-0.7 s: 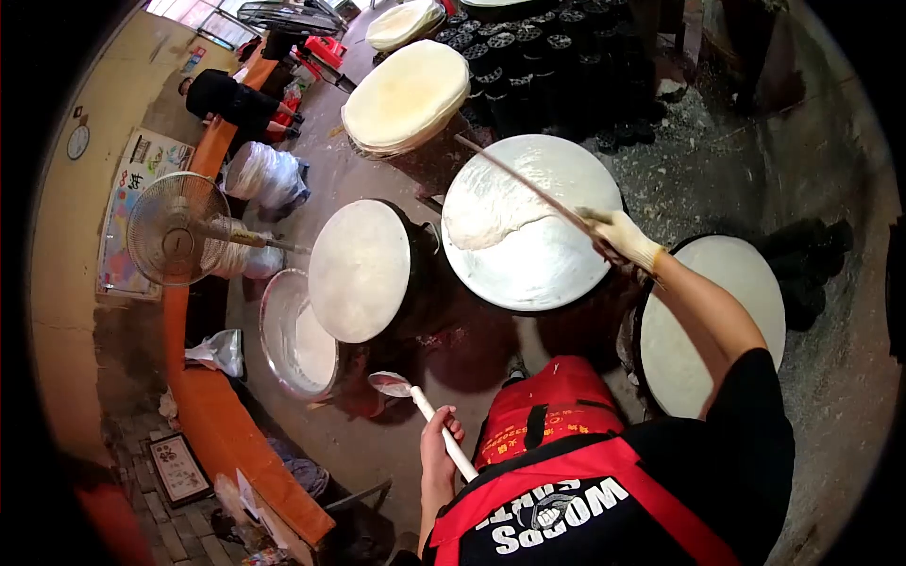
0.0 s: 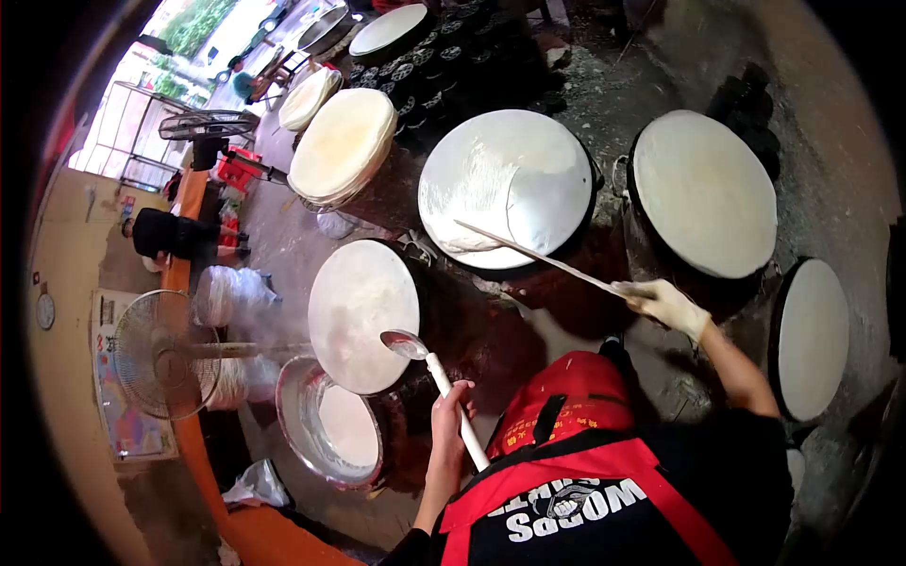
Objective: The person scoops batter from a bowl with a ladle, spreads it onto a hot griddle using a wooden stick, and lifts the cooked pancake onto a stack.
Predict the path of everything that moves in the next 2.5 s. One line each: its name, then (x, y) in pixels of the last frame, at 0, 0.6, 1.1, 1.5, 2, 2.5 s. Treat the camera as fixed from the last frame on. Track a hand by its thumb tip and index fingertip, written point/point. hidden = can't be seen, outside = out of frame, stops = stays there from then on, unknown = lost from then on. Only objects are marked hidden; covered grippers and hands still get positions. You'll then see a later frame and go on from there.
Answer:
metal ladle with white handle: (439, 378) (407, 465) (419, 446) (449, 416) (496, 380) (478, 375)
wooden spreading stick: (552, 262) (435, 252) (524, 274) (552, 268) (593, 221) (579, 169)
left hand: (462, 384)/(470, 386) (424, 473)/(428, 465) (440, 454)/(446, 447) (471, 427)/(472, 415) (519, 389)/(513, 378) (507, 381)/(510, 380)
right hand: (628, 302)/(613, 281) (436, 271)/(439, 266) (522, 295)/(522, 280) (570, 303)/(566, 291) (626, 255)/(614, 240) (588, 208)/(586, 196)

